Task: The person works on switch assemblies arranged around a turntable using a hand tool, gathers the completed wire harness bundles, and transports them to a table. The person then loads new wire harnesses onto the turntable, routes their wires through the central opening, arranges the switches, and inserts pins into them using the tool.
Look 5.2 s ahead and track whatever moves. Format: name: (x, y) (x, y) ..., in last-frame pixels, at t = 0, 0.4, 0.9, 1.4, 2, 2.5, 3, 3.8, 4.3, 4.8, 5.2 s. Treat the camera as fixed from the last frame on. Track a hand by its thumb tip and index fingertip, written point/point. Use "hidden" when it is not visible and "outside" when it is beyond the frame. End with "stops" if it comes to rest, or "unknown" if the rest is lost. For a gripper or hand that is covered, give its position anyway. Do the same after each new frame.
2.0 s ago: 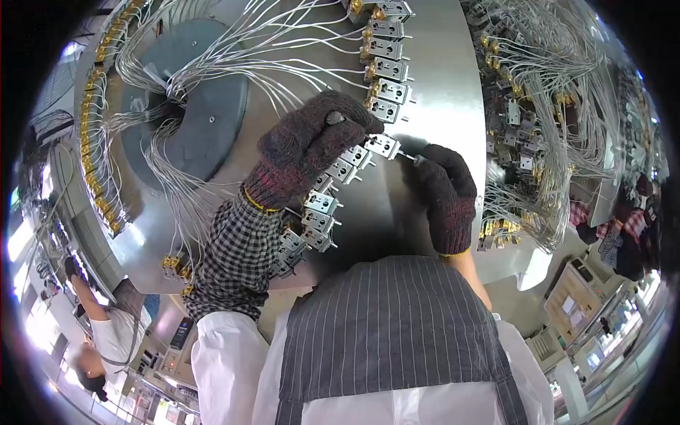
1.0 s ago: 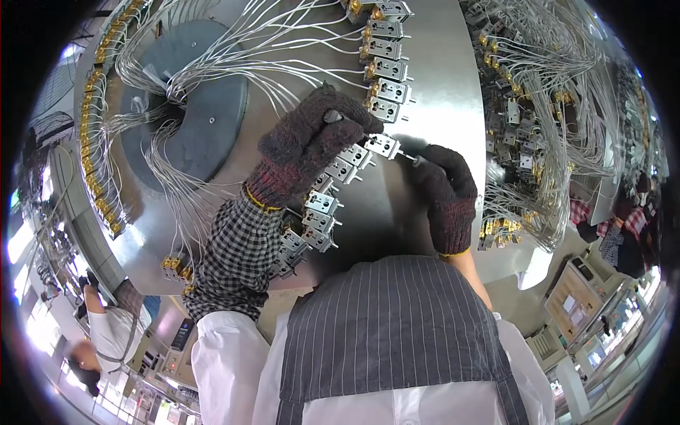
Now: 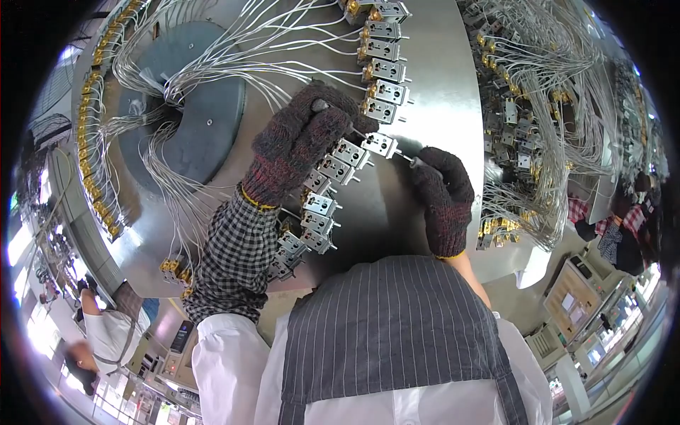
small metal pin screwdriver: (416, 163) (414, 161) (416, 161) (417, 159) (397, 83) outside outside (409, 14) (401, 34) (418, 28) (414, 31)
small metal-handled adjusting tool: (324, 108) (321, 105) (318, 106) (316, 105) hidden hidden hidden hidden hidden (337, 1) (333, 2)
bundle of silver wire harnesses with metal switches: (344, 161) (341, 163) (341, 164) (339, 164) (352, 135) (363, 52) (317, 106) (312, 113) (344, 104) (333, 101) (333, 96)
left hand: (343, 113)/(351, 109) (340, 111)/(348, 109) (335, 109)/(346, 108) (329, 111)/(338, 104) (294, 96)/(337, 99) outside (173, 154)/(188, 145) (130, 139)/(152, 104) outside outside outside
right hand: (419, 172)/(423, 154) (425, 166)/(425, 153) (418, 169)/(425, 150) (424, 167)/(425, 147) (388, 100)/(385, 68) outside (386, 1)/outside (393, 14)/(390, 10) (377, 33)/(384, 34) (418, 37)/(424, 18) (430, 38)/(425, 27)

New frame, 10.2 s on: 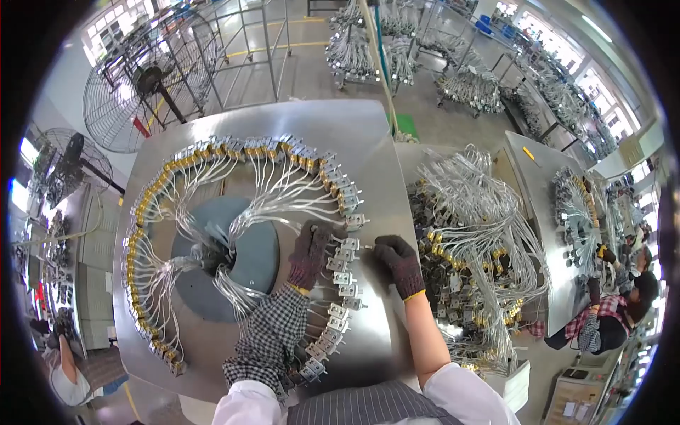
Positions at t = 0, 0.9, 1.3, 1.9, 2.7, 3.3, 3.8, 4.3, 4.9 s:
small metal pin screwdriver: (372, 248) (374, 257) (372, 259) (372, 260) (370, 260) hidden hidden hidden (370, 265)
small metal-handled adjusting tool: (329, 237) (324, 249) (330, 251) (329, 250) (328, 249) hidden hidden hidden hidden
left hand: (323, 228)/(327, 227) (314, 241)/(321, 241) (323, 241)/(331, 243) (322, 243)/(328, 243) (325, 243)/(330, 243) (318, 241)/(327, 244) (327, 241)/(333, 242) (326, 245)/(333, 244) (321, 241)/(330, 243)
right hand: (380, 249)/(377, 242) (380, 258)/(380, 250) (383, 260)/(380, 254) stops

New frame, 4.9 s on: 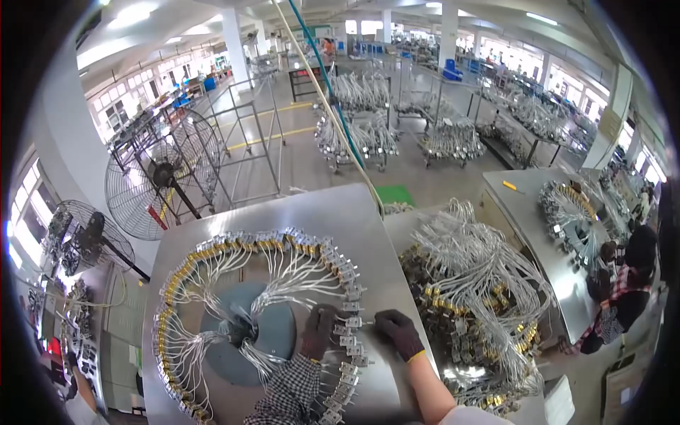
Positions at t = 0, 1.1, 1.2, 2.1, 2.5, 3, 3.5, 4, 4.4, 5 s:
bundle of silver wire harnesses with metal switches: (336, 363) (329, 366) (329, 366) (335, 381) (339, 366) (347, 361) stops
left hand: (325, 309)/(333, 310) (316, 319)/(325, 321) (316, 318)/(326, 318) (326, 326)/(331, 316) (320, 324)/(327, 320) (326, 322)/(336, 320) (327, 321)/(340, 326) (334, 326)/(337, 324) (327, 325)/(341, 326) (325, 324)/(337, 326)
right hand: (382, 318)/(378, 317) (380, 335)/(379, 326) (378, 334)/(377, 326) (374, 342)/(374, 331) (377, 337)/(378, 331) (378, 336)/(378, 330) (380, 337)/(378, 334) stops

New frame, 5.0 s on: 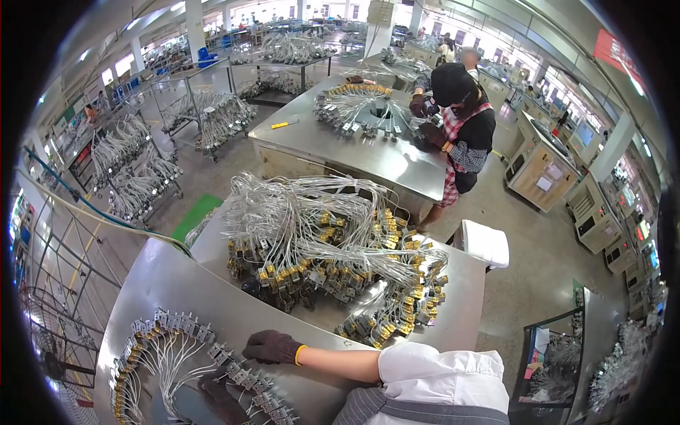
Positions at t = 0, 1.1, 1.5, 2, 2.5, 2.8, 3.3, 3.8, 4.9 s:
small metal pin screwdriver: hidden hidden hidden hidden hidden (252, 348) (258, 361) stops
bundle of silver wire harnesses with metal switches: (253, 391) (254, 393) (257, 393) (257, 397) (265, 407) (253, 407) (248, 413) (248, 415) (252, 420)
left hand: (204, 382)/(218, 373) (203, 383)/(214, 374) (200, 387)/(209, 378) (221, 390)/(228, 382) (238, 385)/(232, 387) (222, 388)/(228, 380) (216, 387)/(223, 381) (212, 392)/(220, 382) (217, 388)/(223, 380)
right hand: (246, 353)/(251, 353) (249, 358)/(245, 351) (252, 361)/(248, 352) (238, 371)/(233, 359) (234, 376)/(233, 359) (261, 353)/(251, 340) (265, 358)/(259, 353) (260, 357)/(255, 352) (263, 356)/(261, 355)

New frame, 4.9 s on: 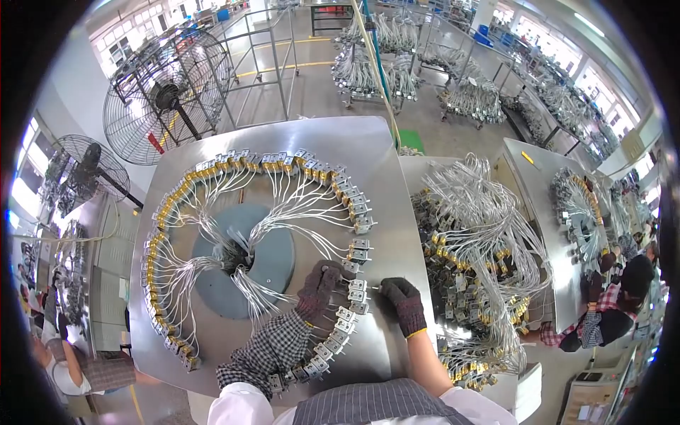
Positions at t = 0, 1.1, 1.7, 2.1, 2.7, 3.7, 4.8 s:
small metal pin screwdriver: (378, 288) (379, 287) (376, 288) (376, 288) (374, 289) (388, 291) (397, 340)
small metal-handled adjusting tool: (339, 277) (341, 277) (338, 277) (337, 277) (335, 277) (328, 261) (392, 310)
bundle of silver wire harnesses with metal switches: (326, 319) (330, 315) (326, 313) (328, 312) (326, 314) (318, 324) (299, 317)
left hand: (335, 270)/(341, 269) (337, 271)/(343, 273) (336, 270)/(341, 271) (337, 271)/(342, 271) (334, 271)/(339, 269) (338, 265)/(337, 261) (258, 295)/(248, 289)
right hand: (387, 289)/(384, 285) (383, 290)/(385, 284) (386, 289)/(383, 285) (386, 291)/(385, 285) (385, 289)/(383, 287) (393, 293)/(393, 284) (339, 255)/(346, 218)

